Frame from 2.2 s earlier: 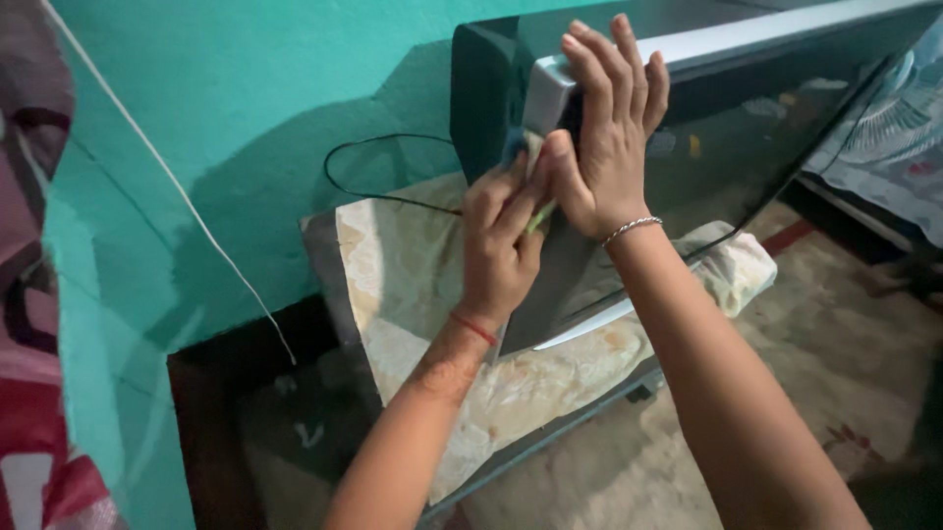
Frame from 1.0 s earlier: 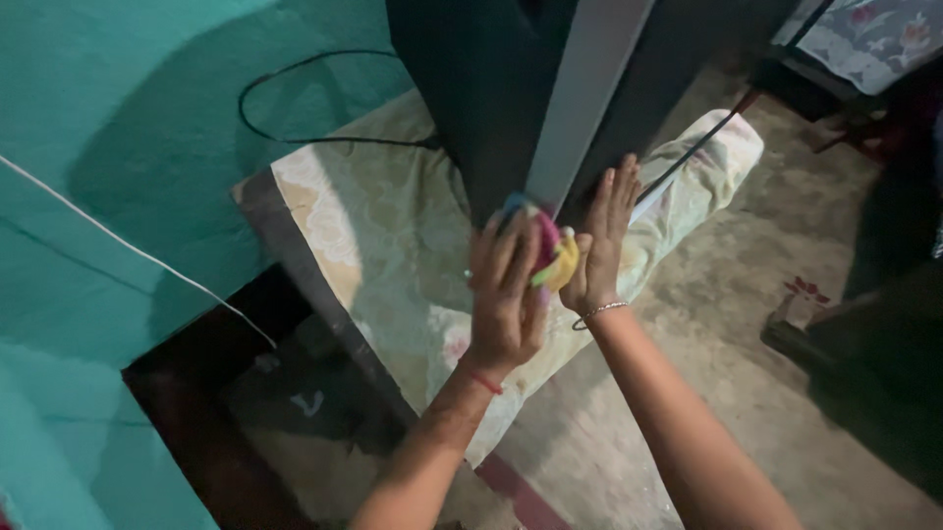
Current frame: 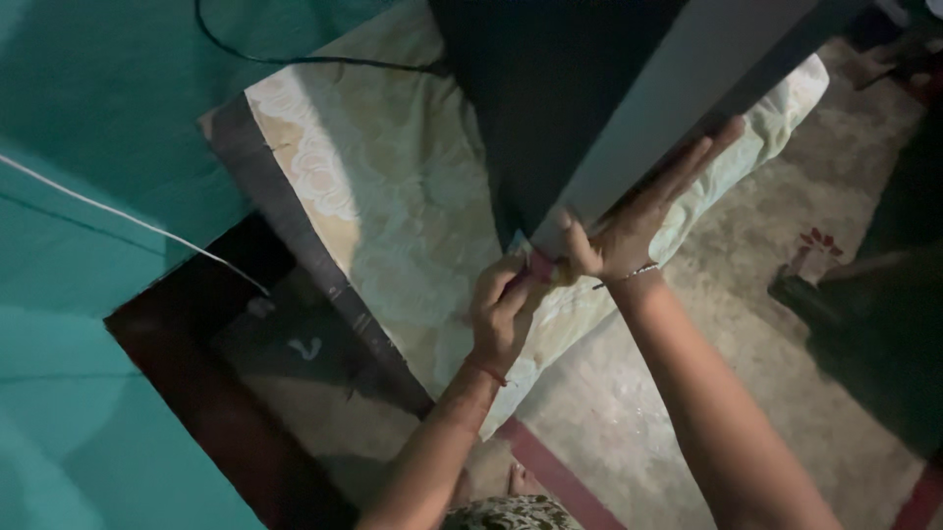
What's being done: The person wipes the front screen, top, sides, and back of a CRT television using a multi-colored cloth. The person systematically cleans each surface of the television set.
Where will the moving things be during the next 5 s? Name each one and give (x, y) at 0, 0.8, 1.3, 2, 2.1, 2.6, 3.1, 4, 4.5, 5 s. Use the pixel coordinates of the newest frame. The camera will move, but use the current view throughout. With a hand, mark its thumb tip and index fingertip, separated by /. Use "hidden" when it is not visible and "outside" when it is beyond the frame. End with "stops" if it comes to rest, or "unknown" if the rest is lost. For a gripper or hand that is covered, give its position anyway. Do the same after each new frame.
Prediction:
multi-colored cloth: (528, 262) (511, 256) (531, 308) (534, 315) (544, 324) (781, 235) outside outside outside outside
left hand: (537, 285)/(533, 276) (536, 275)/(522, 260) (536, 300)/(531, 292) (544, 323)/(540, 313) (570, 332)/(581, 311) (910, 232)/(942, 206) outside outside outside outside
right hand: (562, 215)/(713, 142) (543, 240)/(635, 160) (561, 243)/(671, 209) (556, 259)/(640, 204) (574, 268)/(644, 198) outside outside outside outside outside

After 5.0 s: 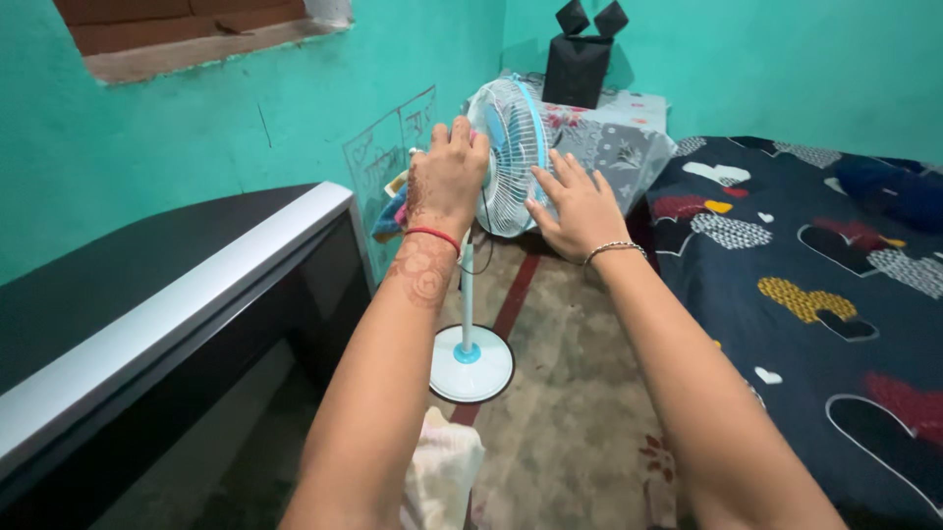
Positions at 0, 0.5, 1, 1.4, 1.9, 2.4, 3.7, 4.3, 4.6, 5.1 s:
multi-colored cloth: (404, 199) (473, 167) (403, 106) (356, 79) (321, 96) (252, 160) (242, 198) (239, 204) (241, 209) (210, 216)
left hand: (471, 157)/(472, 152) (470, 113)/(458, 107) (367, 50)/(357, 62) (293, 33)/(293, 55) (205, 22)/(195, 47) (123, 80)/(89, 135) (89, 101)/outside (113, 123)/(0, 159) (117, 117)/(52, 168) (102, 117)/(64, 162)
right hand: (530, 205)/(534, 170) (499, 144)/(496, 115) (396, 115)/(395, 47) (360, 99)/(345, 27) (334, 113)/(308, 52) (263, 165)/(210, 111) (276, 233)/(252, 183) (256, 233)/(240, 188) (263, 233)/(231, 194) (223, 240)/(196, 196)

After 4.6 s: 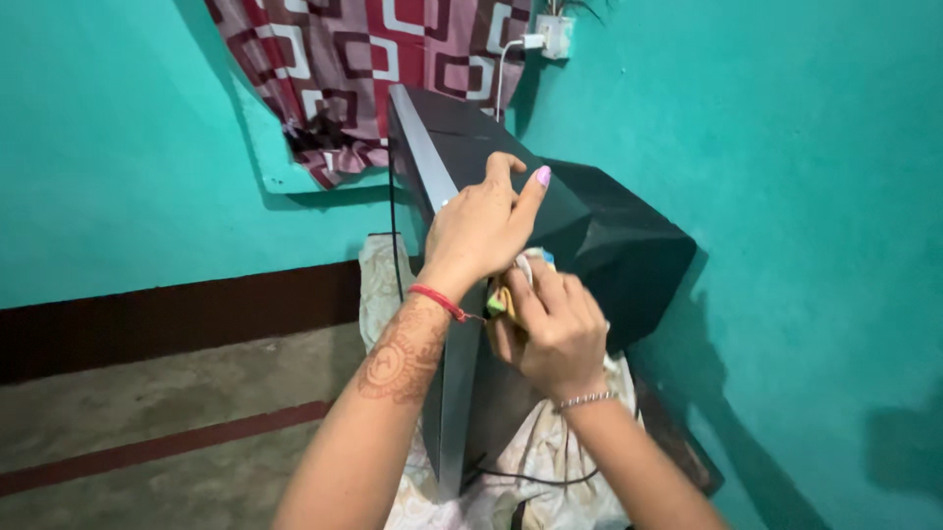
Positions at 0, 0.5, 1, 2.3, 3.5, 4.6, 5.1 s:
multi-colored cloth: (516, 286) (537, 277) (480, 281) (480, 277) (468, 331) (467, 457) (475, 464)
left hand: (540, 173)/(512, 170) (521, 163)/(504, 168) (438, 160)/(457, 137) (426, 218)/(461, 171) (436, 372)/(401, 340) (423, 490)/(423, 473) (437, 509)/(435, 497)
right hand: (503, 310)/(514, 269) (526, 293)/(534, 255) (447, 337)/(456, 282) (455, 304)/(446, 279) (456, 348)/(437, 339) (451, 471)/(435, 479) (468, 486)/(443, 490)

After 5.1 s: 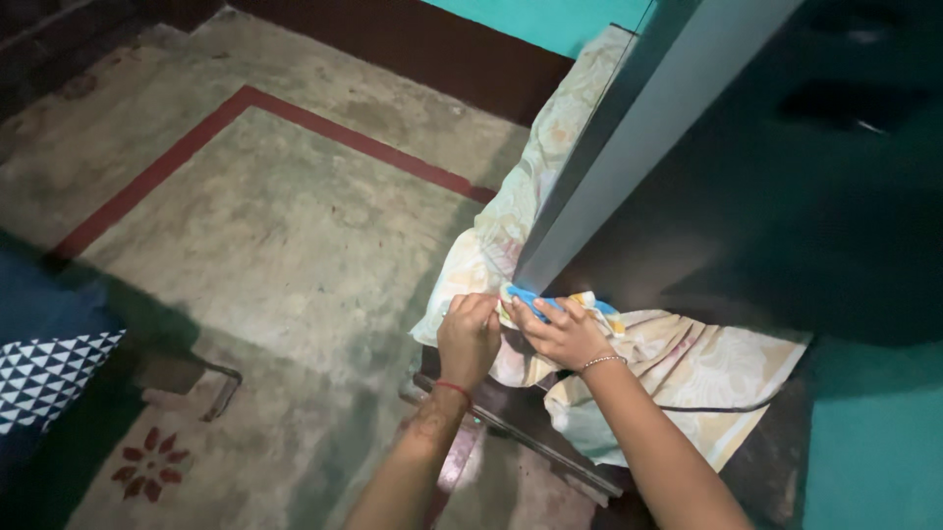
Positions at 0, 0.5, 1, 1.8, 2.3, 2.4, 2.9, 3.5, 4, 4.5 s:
multi-colored cloth: (554, 309) (666, 250) (825, 76) (661, 241) (601, 296) (599, 298) (655, 278) outside (822, 155) (713, 237)
left hand: (493, 315)/(497, 304) (532, 247)/(547, 198) (788, 57)/outside (598, 251)/(611, 227) (544, 306)/(550, 293) (540, 310)/(544, 299) (594, 310)/(599, 290) (818, 76)/outside (754, 143)/(773, 67) (683, 271)/(739, 242)
right hand: (534, 322)/(509, 306) (632, 277)/(614, 270) (729, 124)/(741, 52) (608, 256)/(593, 233) (564, 312)/(544, 292) (564, 318)/(542, 296) (616, 309)/(590, 297) (811, 120)/(859, 35) (740, 187)/(791, 132) (649, 284)/(655, 242)

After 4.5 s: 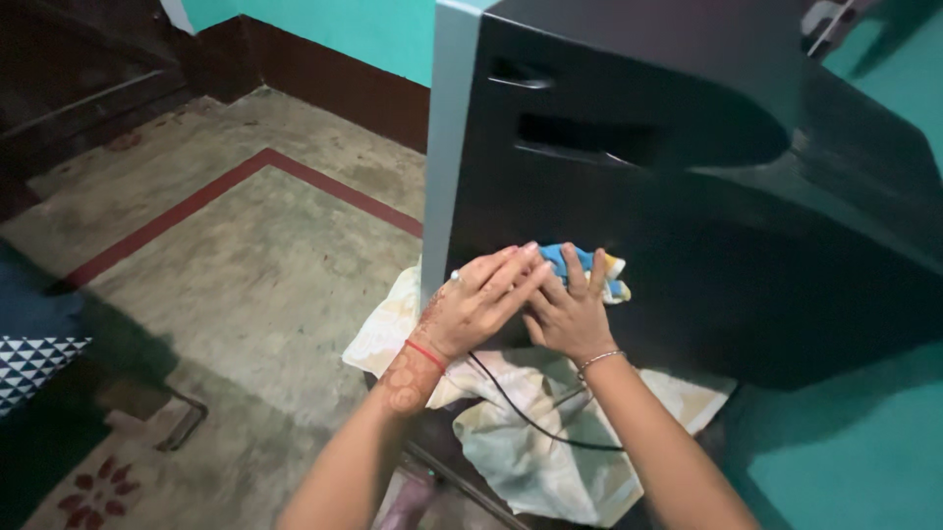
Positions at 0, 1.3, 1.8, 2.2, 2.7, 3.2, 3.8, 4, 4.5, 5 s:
multi-colored cloth: (572, 271) (554, 253) (534, 299) (524, 326) (491, 350) (564, 163) (610, 163) (576, 146) (560, 161) (528, 90)
left hand: (511, 290)/(541, 266) (551, 272)/(565, 237) (526, 308)/(541, 280) (497, 341)/(529, 319) (490, 372)/(507, 345) (541, 196)/(556, 138) (606, 197)/(630, 146) (561, 174)/(573, 128) (540, 180)/(554, 143) (495, 138)/(506, 73)
right hand: (524, 310)/(519, 271) (552, 274)/(583, 237) (532, 321)/(555, 290) (510, 355)/(536, 316) (521, 384)/(513, 355) (574, 194)/(576, 144) (619, 212)/(638, 153) (577, 202)/(598, 136) (576, 213)/(571, 143) (541, 146)/(533, 80)

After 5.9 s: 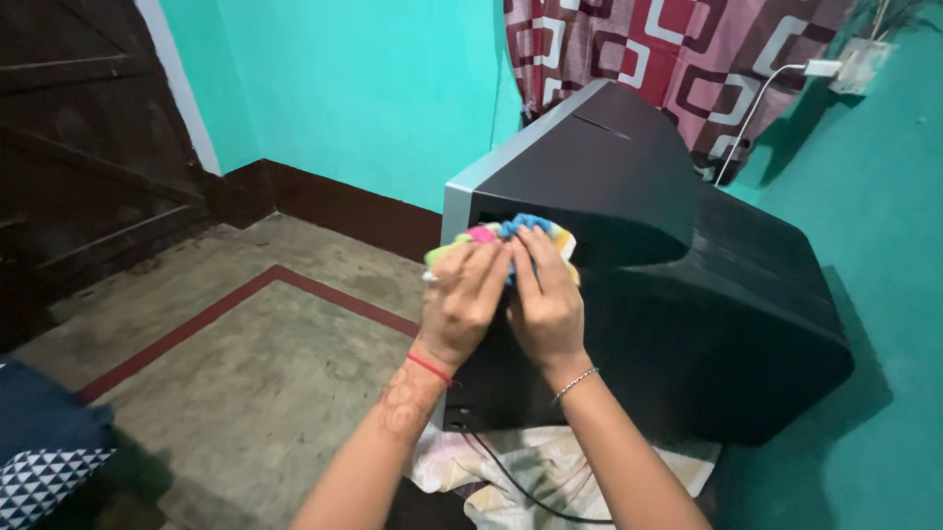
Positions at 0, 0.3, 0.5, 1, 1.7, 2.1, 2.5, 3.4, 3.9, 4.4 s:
multi-colored cloth: (504, 244) (513, 229) (540, 248) (588, 283) (638, 291) (663, 283) (650, 287) (748, 322) (771, 336) (700, 292)
left hand: (495, 270)/(508, 242) (507, 260)/(515, 215) (542, 279)/(562, 232) (608, 306)/(625, 270) (653, 311)/(661, 280) (710, 283)/(710, 285) (674, 295)/(674, 288) (779, 335)/(779, 321) (807, 347)/(809, 343) (718, 298)/(706, 269)
right hand: (521, 273)/(515, 233) (538, 249)/(524, 206) (579, 277)/(571, 226) (631, 319)/(629, 268) (658, 295)/(663, 269) (713, 278)/(706, 262) (682, 304)/(676, 273) (780, 340)/(781, 307) (827, 375)/(822, 333) (728, 291)/(714, 264)

